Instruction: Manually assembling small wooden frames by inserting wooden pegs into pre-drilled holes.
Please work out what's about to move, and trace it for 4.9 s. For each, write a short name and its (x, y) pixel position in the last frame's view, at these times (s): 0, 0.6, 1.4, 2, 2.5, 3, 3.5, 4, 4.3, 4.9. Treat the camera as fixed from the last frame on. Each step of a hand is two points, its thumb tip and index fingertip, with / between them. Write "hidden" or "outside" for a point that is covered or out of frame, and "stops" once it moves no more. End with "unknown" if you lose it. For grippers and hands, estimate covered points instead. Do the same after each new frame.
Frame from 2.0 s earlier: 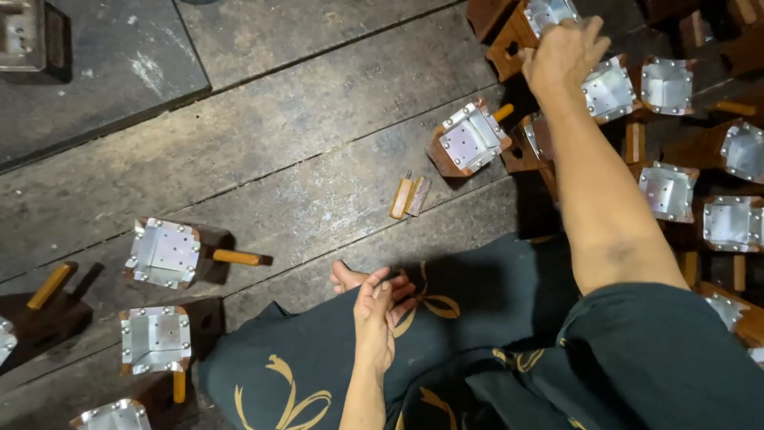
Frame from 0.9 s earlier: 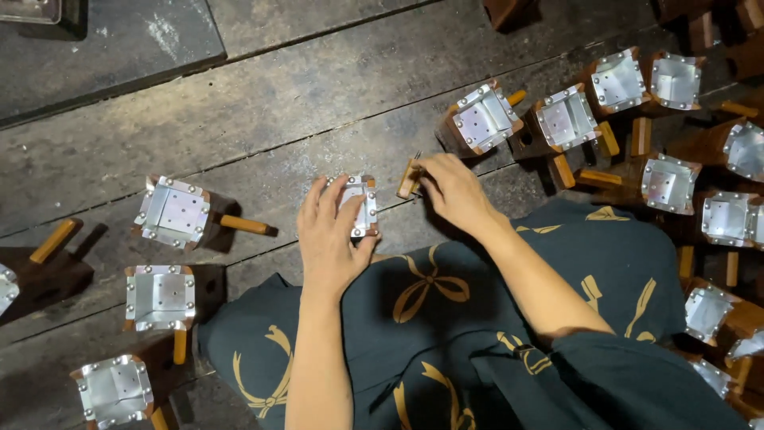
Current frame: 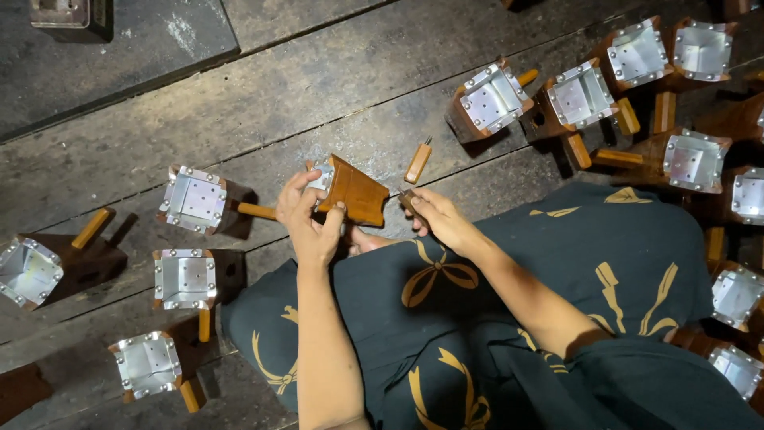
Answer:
wooden frame with metal-lined top: (347, 192) (354, 185) (383, 199) (379, 203) (376, 203) (377, 202) (370, 201) (373, 201) (372, 201) (383, 198)
dark wooden peg with screw tip: (409, 203) (406, 195) (425, 183) (420, 193) (422, 205) (418, 206) (417, 206) (413, 207) (410, 207) (424, 213)
left hand: (343, 204)/(326, 207) (350, 218)/(340, 203) (388, 232)/(369, 235) (378, 240)/(366, 181) (374, 247)/(365, 185) (376, 236)/(363, 184) (369, 230)/(358, 179) (371, 233)/(364, 182) (375, 234)/(363, 178) (387, 221)/(389, 185)
right hand: (415, 199)/(404, 199) (383, 206)/(391, 187) (408, 175)/(413, 181) (409, 198)/(417, 190) (410, 216)/(414, 192) (417, 203)/(404, 189) (420, 201)/(404, 192) (404, 215)/(401, 194) (403, 216)/(400, 194) (410, 205)/(412, 218)

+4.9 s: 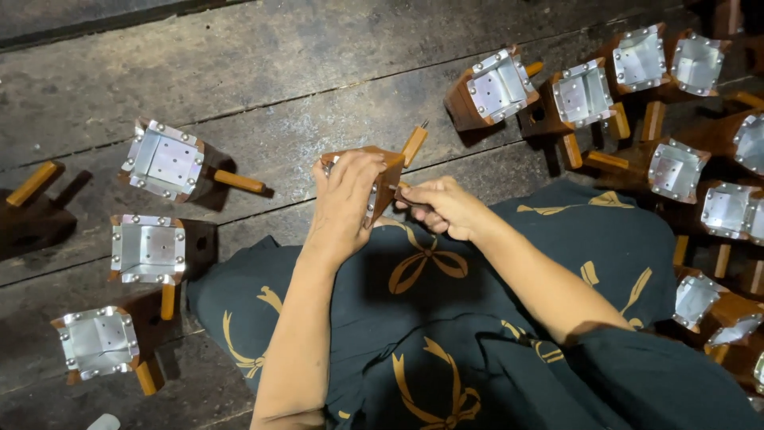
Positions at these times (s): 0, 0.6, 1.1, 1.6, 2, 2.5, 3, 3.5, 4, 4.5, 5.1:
wooden frame with metal-lined top: (377, 179) (376, 178) (380, 179) (375, 178) (364, 187) (364, 185) (365, 189) (375, 179) (394, 176) (389, 175) (384, 178)
left hand: (378, 204)/(386, 166) (371, 211)/(385, 162) (373, 209)/(390, 165) (374, 209)/(396, 168) (385, 204)/(395, 167) (380, 191)/(393, 164) (385, 197)/(399, 167) (399, 220)/(412, 175) (390, 201)/(421, 177) (379, 209)/(418, 172) (377, 204)/(413, 173)
right hand: (402, 189)/(401, 204) (399, 184)/(403, 171) (414, 181)/(421, 196) (420, 184)/(413, 202) (410, 210)/(413, 186) (409, 205)/(413, 179) (417, 193)/(423, 189) (413, 208)/(428, 194) (420, 194)/(416, 215) (414, 196)/(421, 193) (412, 196)/(416, 191)

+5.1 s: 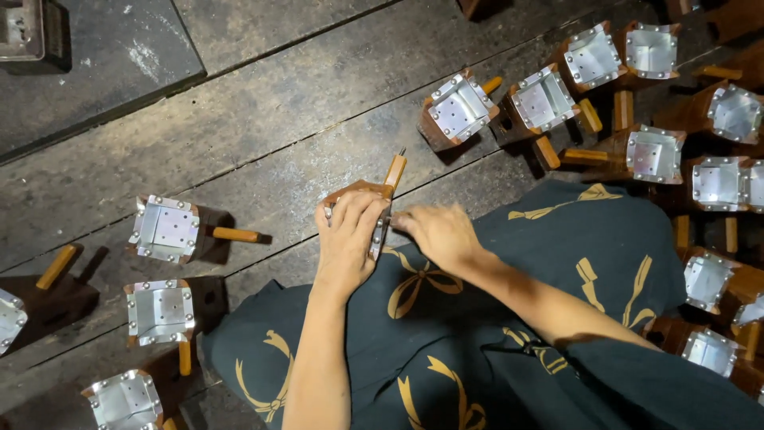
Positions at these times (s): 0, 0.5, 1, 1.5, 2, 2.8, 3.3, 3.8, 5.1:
left hand: (362, 235)/(388, 202) (371, 233)/(392, 205) (361, 230)/(386, 202) (374, 231)/(382, 201) (371, 225)/(383, 204) (367, 223)/(385, 198) (359, 225)/(382, 200) (366, 224)/(385, 198) (386, 233)/(386, 196)
right hand: (399, 221)/(404, 215) (402, 219)/(406, 241) (403, 200)/(406, 231) (408, 229)/(412, 206) (413, 217)/(420, 214) (410, 205)/(410, 229) (408, 205)/(413, 231) (403, 227)/(412, 215) (406, 228)/(411, 205)

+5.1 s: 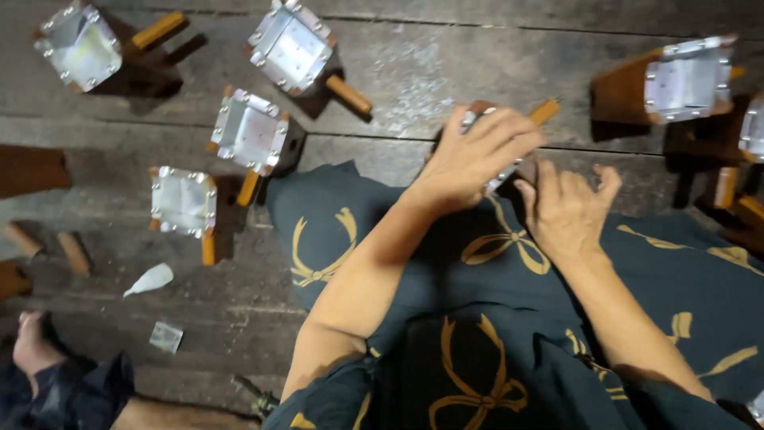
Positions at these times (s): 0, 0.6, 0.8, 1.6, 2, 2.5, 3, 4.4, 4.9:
wooden frame with metal-lined top: (492, 143) (491, 143) (497, 149) (491, 141) (495, 143) (494, 142) (493, 142) (492, 139) (514, 159)
dark wooden peg with screw tip: (528, 171) (535, 179) (532, 175) (527, 167) (532, 176) (529, 174) (525, 167) (529, 164) (569, 162)
left hand: (522, 178)/(543, 137) (525, 179)/(538, 142) (522, 169)/(550, 145) (506, 152)/(543, 135) (501, 158)/(546, 139) (494, 159)/(544, 139) (495, 161)/(543, 139) (489, 161)/(547, 128) (498, 204)/(520, 102)
right hand: (521, 183)/(542, 162) (542, 155)/(537, 188) (546, 162)/(546, 164) (522, 183)/(540, 159) (548, 158)/(534, 176) (542, 163)/(527, 181) (526, 171)/(529, 168) (524, 175)/(542, 158) (578, 170)/(572, 135)

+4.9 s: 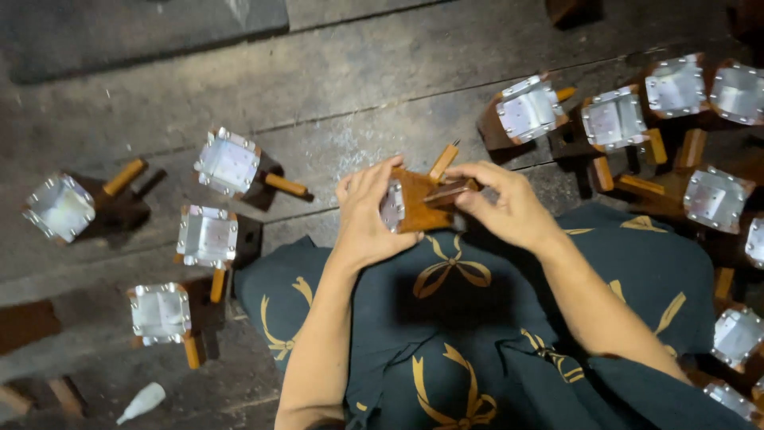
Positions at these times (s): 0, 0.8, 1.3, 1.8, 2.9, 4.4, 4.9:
wooden frame with metal-lined top: (415, 201) (503, 226) (493, 226) (498, 278) (519, 315) (546, 373) (562, 337)
dark wooden peg with screw tip: (449, 192) (546, 202) (560, 189) (602, 288) (567, 342) (491, 428) (507, 393)
left hand: (418, 238)/(402, 159) (514, 271)/(492, 154) (500, 273)/(457, 145) (487, 332)/(481, 189) (508, 389)/(551, 247) (494, 416)/(523, 429) (524, 393)/(490, 403)
right hand: (454, 197)/(446, 172) (586, 130)/(558, 149) (516, 209)/(545, 160) (683, 321)/(550, 234) (544, 263)/(458, 240) outside/(550, 318) (726, 412)/(550, 289)

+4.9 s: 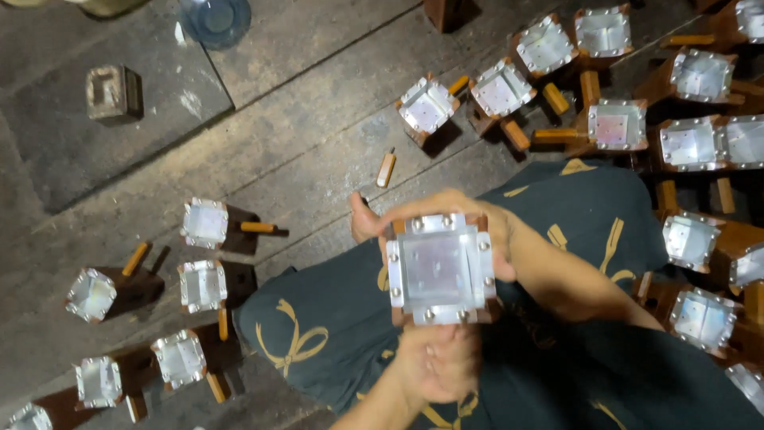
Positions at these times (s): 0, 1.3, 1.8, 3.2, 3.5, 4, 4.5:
wooden frame with metal-lined top: (442, 269) (420, 255) (423, 271) (421, 220) (404, 220) (395, 269) (408, 281)
dark wooden peg with screw tip: (443, 336) (439, 321) (446, 336) (430, 289) (415, 287) hidden hidden
left hand: (452, 330)/(435, 349) (456, 302)/(440, 311) (464, 340)/(477, 313) (394, 265)/(447, 268) (402, 266)/(428, 267) (435, 302)/(432, 287) (417, 330)/(399, 302)
right hand: (512, 275)/(378, 228) (472, 267)/(374, 212) (475, 259)/(361, 243) (471, 226)/(388, 182) (441, 232)/(375, 178) (441, 297)/(373, 216) (425, 276)/(402, 241)

